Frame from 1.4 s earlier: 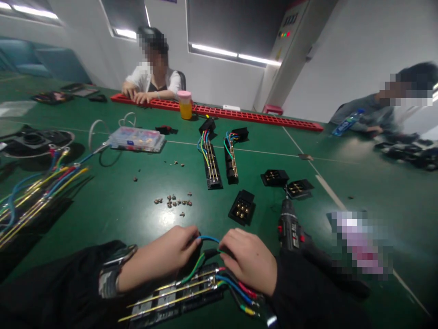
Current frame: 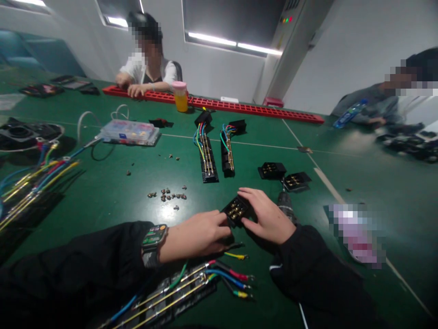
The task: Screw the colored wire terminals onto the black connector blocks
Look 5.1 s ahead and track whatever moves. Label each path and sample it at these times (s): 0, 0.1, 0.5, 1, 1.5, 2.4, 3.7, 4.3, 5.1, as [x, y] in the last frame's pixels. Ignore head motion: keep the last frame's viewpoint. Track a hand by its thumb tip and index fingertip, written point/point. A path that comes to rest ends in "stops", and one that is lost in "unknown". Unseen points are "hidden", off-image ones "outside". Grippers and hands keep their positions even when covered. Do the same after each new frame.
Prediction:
black socket strip with brass rails and colored wires: [168, 298] [168, 298] [173, 294] [162, 310] [169, 302] [166, 302] [167, 296] stops
black connector block: [237, 210] [237, 210] [236, 211] [236, 199] [236, 199] [236, 199] [227, 221] stops
small metal screw: hidden hidden hidden hidden [182, 198] [227, 217] [220, 217] hidden hidden
left hand: [226, 246]/[226, 237] [225, 241]/[230, 238] [223, 230]/[225, 233] [224, 276]/[224, 263] [216, 246]/[220, 239] [217, 237]/[222, 231] [214, 226]/[210, 229] [213, 227]/[208, 230] [210, 225]/[209, 226]
right hand: [245, 216]/[237, 194] [245, 217]/[237, 195] [247, 218]/[239, 196] [188, 219]/[180, 213] [190, 206]/[187, 203] [228, 220]/[228, 216] [233, 227]/[222, 212] [232, 231]/[220, 221] [240, 229]/[230, 211]

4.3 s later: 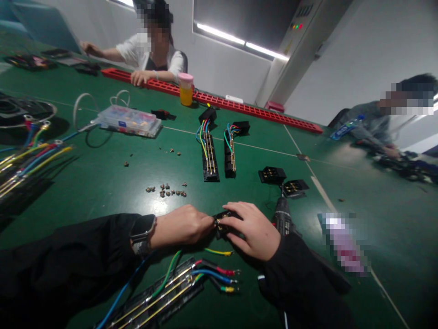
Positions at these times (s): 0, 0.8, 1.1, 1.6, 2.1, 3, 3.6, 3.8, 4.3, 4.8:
black and red cordless drill: [284, 218] [284, 218] [283, 235] [284, 237] [284, 235] [285, 236] [336, 249] [345, 273] [329, 271] [326, 270]
right hand: [231, 233]/[220, 222] [240, 232]/[232, 213] [295, 243]/[290, 230] [300, 256]/[293, 238] [295, 247]/[291, 217] [292, 246]/[288, 217] [310, 256]/[303, 233] [336, 293]/[305, 280] [312, 298]/[292, 286] [308, 291]/[290, 283]

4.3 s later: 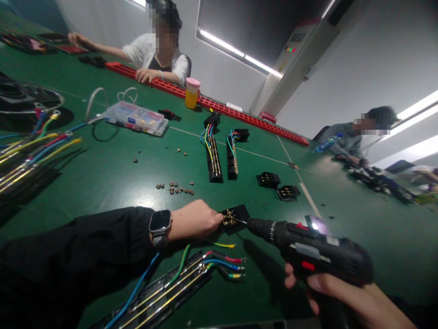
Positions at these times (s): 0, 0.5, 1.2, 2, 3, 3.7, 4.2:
black and red cordless drill: [320, 252] [319, 251] [317, 246] [273, 187] [287, 197] stops
right hand: [308, 273]/[290, 269] [306, 267]/[289, 266] [307, 264]/[294, 264] [270, 224]/[269, 223] [280, 231]/[287, 236] stops

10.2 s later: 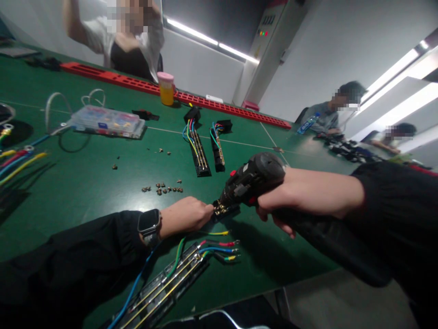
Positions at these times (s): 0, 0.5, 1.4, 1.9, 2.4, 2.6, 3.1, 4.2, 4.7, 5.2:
left hand: [211, 215]/[205, 218] [211, 214]/[205, 218] [210, 214]/[204, 217] [210, 213]/[205, 216] [214, 216]/[207, 210] [215, 214]/[207, 207] [215, 212]/[210, 208] unknown
right hand: [258, 213]/[267, 216] [258, 213]/[269, 217] [260, 212]/[268, 214] [252, 204]/[235, 192] [259, 212]/[262, 222] [261, 214]/[266, 217] [260, 212]/[270, 212] [258, 216]/[263, 218] [260, 222]/[265, 222] [259, 220]/[264, 224]

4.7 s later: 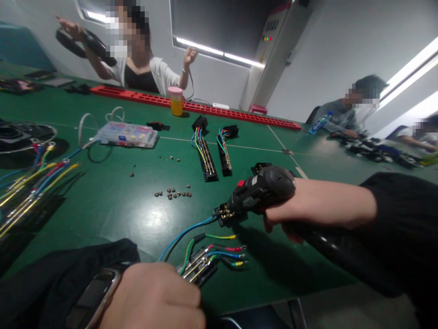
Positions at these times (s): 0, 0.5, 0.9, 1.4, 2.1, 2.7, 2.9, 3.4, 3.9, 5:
black socket strip with brass rails and colored wires: [196, 270] [196, 270] [196, 270] [196, 270] [196, 270] [196, 270] [196, 270] [188, 287] [193, 285] [182, 295]
black and red cordless drill: [268, 191] [268, 190] [270, 192] [301, 215] [277, 225] [282, 224] stops
small metal screw: hidden hidden hidden hidden [235, 214] [234, 235] [242, 238] [244, 236] [243, 232] [239, 233]
left hand: outside outside [186, 199]/[187, 200] [193, 198]/[190, 200] [235, 219]/[236, 214] [237, 242]/[239, 223] [240, 241]/[241, 225] [230, 242]/[232, 238] [230, 241]/[237, 238] [228, 244]/[232, 239]
right hand: [262, 225]/[268, 226] [261, 223]/[267, 227] [265, 225]/[254, 215] [291, 222]/[280, 184] [290, 232]/[275, 205] [241, 244]/[232, 237] [247, 239]/[243, 237] [247, 243]/[243, 236] [248, 237]/[244, 232] [244, 239]/[242, 234]

